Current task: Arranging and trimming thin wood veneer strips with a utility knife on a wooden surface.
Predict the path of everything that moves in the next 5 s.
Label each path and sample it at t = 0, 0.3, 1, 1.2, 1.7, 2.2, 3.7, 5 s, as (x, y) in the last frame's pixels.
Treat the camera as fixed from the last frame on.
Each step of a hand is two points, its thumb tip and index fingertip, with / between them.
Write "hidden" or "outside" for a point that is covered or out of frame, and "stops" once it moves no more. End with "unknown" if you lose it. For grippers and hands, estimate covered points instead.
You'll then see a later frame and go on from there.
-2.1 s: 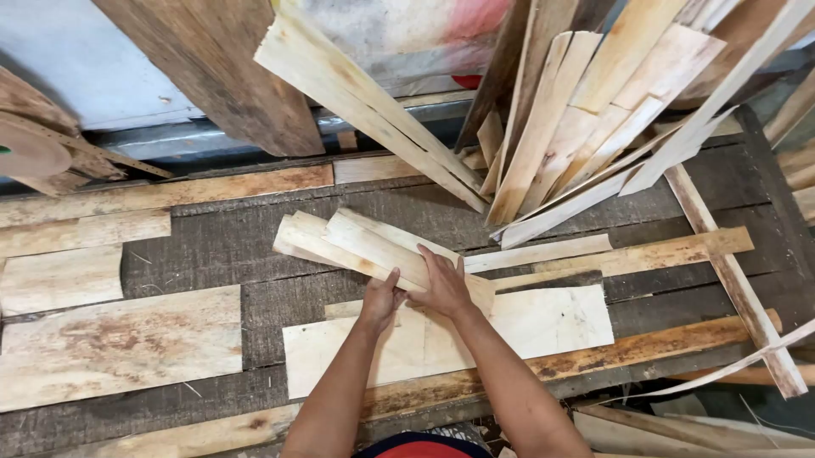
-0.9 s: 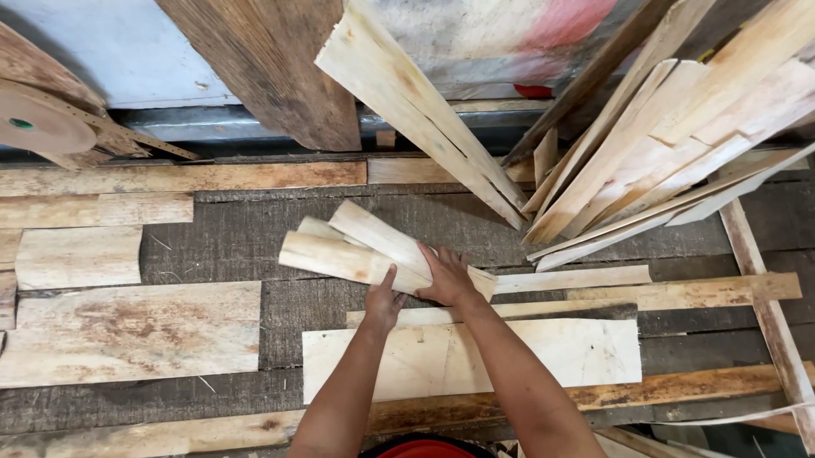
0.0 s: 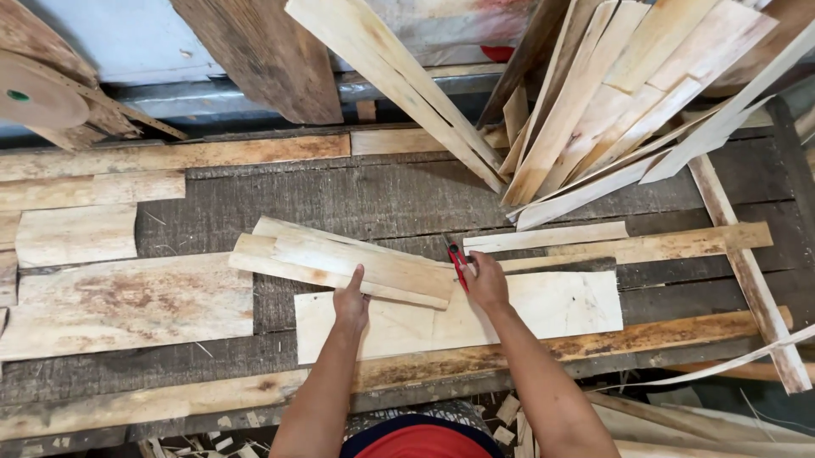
red utility knife: (457, 265) (453, 260) (398, 266) (359, 267) (304, 273) (312, 275) (312, 268) (249, 279)
bundle of short veneer strips: (346, 263) (344, 274) (304, 289) (281, 285) (258, 272) (260, 275) hidden hidden
curved tan veneer strip: hidden hidden hidden hidden hidden hidden (198, 301) (142, 299)
left hand: (360, 267)/(358, 267) (357, 278)/(360, 280) (321, 291)/(324, 294) (300, 287)/(304, 295) (283, 282)/(288, 283) (267, 302)/(266, 301) (224, 306)/(226, 308) (187, 293)/(201, 303)
right hand: (464, 266)/(472, 254) (457, 272)/(462, 251) (395, 269)/(400, 261) (359, 272)/(366, 262) (305, 297)/(316, 256) (319, 301)/(331, 262) (317, 276)/(327, 270) (260, 287)/(268, 280)

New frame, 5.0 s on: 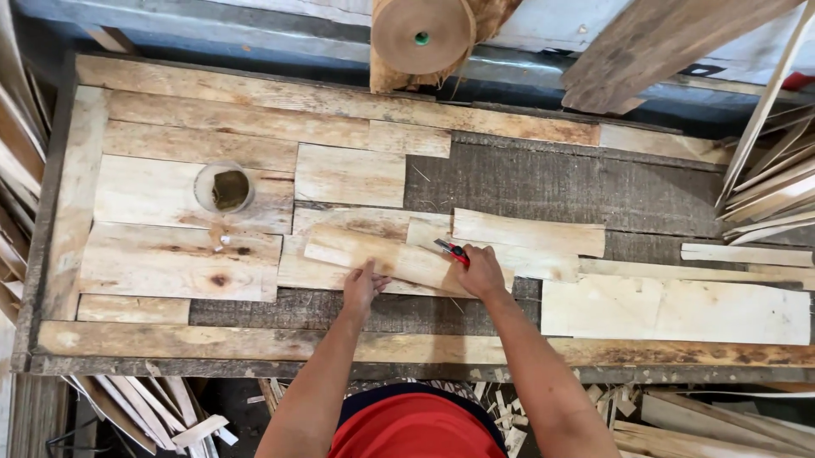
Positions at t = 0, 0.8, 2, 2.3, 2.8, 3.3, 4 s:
red utility knife: (456, 252) (473, 225) (454, 255) (458, 254) (468, 241) (444, 276) (367, 298)
short pale veneer strip: hidden hidden hidden hidden (466, 270) (475, 301) (390, 302)
curved tan veneer strip: (401, 261) (417, 248) (452, 205) stops
cream veneer strip: (528, 233) (527, 231) (534, 203) stops
whitish veneer strip: (509, 254) (509, 254) (484, 248) (488, 257) (496, 247) stops
left hand: (371, 259)/(377, 270) (379, 254)/(385, 255) (426, 255)/(415, 249) (436, 259)/(427, 254) (441, 256)/(433, 260) (407, 283)/(407, 285) (321, 290)/(327, 287)
right hand: (459, 260)/(462, 255) (474, 245)/(480, 213) (455, 273)/(459, 239) (459, 274)/(465, 240) (467, 252)/(478, 255) (442, 292)/(454, 283) (371, 320)/(370, 280)

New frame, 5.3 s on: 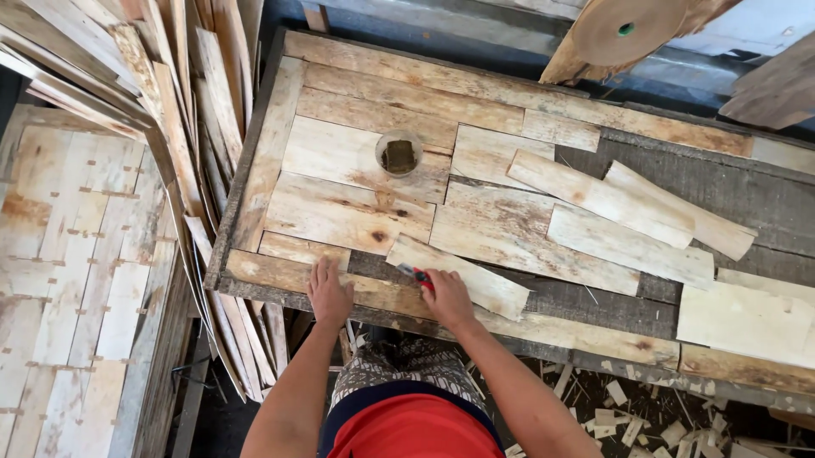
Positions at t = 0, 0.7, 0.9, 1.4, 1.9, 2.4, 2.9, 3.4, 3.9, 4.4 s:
red utility knife: (419, 277) (381, 276) (370, 271) (361, 268) (359, 267) (358, 267) (362, 268) (443, 258) (442, 273) (446, 274)
left hand: (351, 284)/(336, 258) (337, 282)/(332, 255) (338, 280)/(325, 252) (340, 278)/(326, 247) (341, 279)/(325, 245) (342, 279)/(325, 246) (342, 279)/(326, 246) (351, 276)/(342, 251) (385, 271)/(381, 254) (390, 261)/(387, 250)
right hand: (422, 288)/(425, 274) (388, 287)/(385, 270) (381, 281)/(375, 268) (375, 279)/(368, 263) (374, 275)/(367, 261) (374, 276)/(366, 261) (380, 276)/(370, 262) (438, 274)/(452, 260) (438, 290)/(456, 268) (444, 291)/(459, 268)

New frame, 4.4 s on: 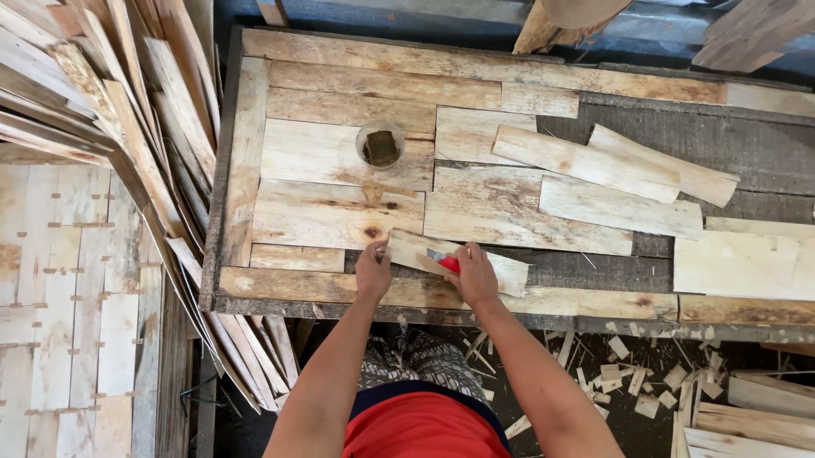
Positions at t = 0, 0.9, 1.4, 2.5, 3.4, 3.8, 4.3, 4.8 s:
red utility knife: (446, 261) (421, 274) (418, 268) (412, 261) (427, 248) stops
short pale veneer strip: (458, 262) (431, 267) (426, 262) (420, 259) stops
left hand: (388, 256)/(382, 245) (354, 275)/(347, 263) (351, 277)/(342, 260) (353, 281)/(348, 262) (352, 280)/(347, 262) (352, 281)/(349, 262) (351, 281)/(352, 263) (349, 280)/(356, 265)
right hand: (446, 278)/(458, 253) (425, 284)/(429, 247) (421, 278)/(426, 241) (416, 274)/(418, 238) (428, 261)/(433, 242) (424, 260)/(432, 239) stops

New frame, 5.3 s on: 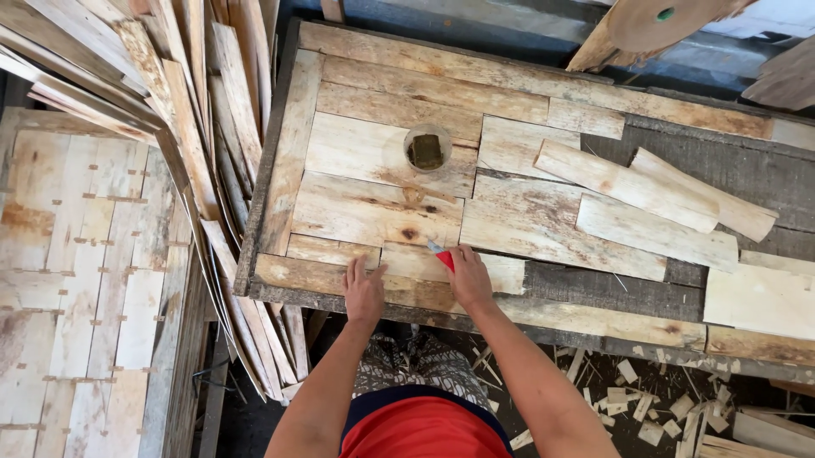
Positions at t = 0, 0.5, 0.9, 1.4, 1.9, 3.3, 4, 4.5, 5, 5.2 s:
red utility knife: (443, 256) (452, 248) (461, 241) (467, 255) (443, 241) (430, 234) stops
short pale veneer strip: (453, 267) (460, 263) (431, 255) (345, 245) (357, 244) (351, 243) stops
left hand: (380, 283)/(384, 266) (384, 284)/(376, 261) (423, 238)/(420, 233) (371, 226)/(372, 222) (407, 257)/(417, 230) (399, 259)/(414, 228) stops
right hand: (444, 266)/(449, 251) (453, 260)/(460, 262) (448, 252)/(446, 248) (460, 257)/(460, 260) (443, 255)/(450, 234) (431, 248)/(440, 225) (431, 255)/(438, 228) (435, 250)/(443, 229) (432, 244)/(440, 221) (431, 245)/(438, 222)

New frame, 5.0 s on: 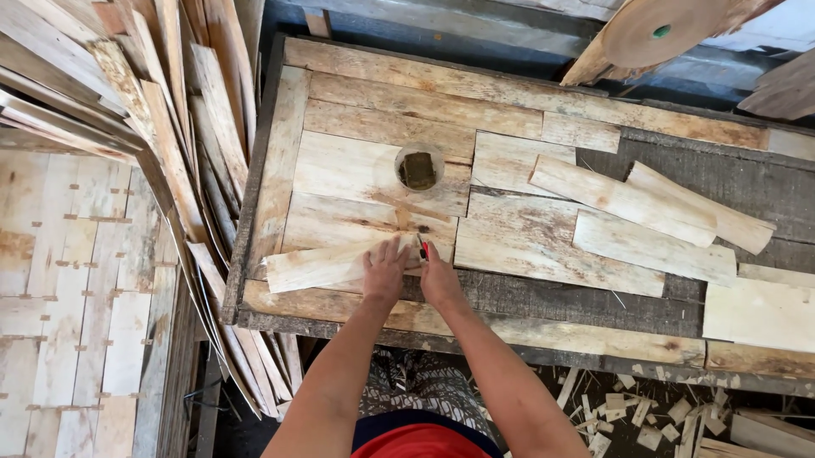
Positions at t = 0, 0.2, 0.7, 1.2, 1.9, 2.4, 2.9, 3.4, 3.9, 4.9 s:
red utility knife: (423, 251) (422, 251) (430, 272) (426, 248) (429, 251) (426, 251) (449, 266) (463, 275) (468, 277) (462, 284)
short pale veneer strip: (344, 262) (343, 262) (344, 264) (345, 263) (344, 263) (346, 264) (347, 264) (341, 269) (430, 276) (458, 292)
left hand: (394, 275)/(406, 244) (393, 277)/(407, 245) (396, 277)/(408, 246) (394, 277)/(408, 245) (394, 277)/(407, 247) (396, 278)/(409, 246) (400, 267)/(407, 240) (403, 254)/(399, 245) (397, 234)/(395, 225) (371, 301)/(373, 285)
right hand: (426, 265)/(433, 240) (425, 266)/(432, 241) (435, 288)/(440, 266) (428, 264)/(435, 240) (434, 269)/(439, 246) (428, 265)/(435, 244) (448, 281)/(449, 274) (456, 284)/(459, 276) (444, 291)/(459, 293) (460, 311)/(469, 271)

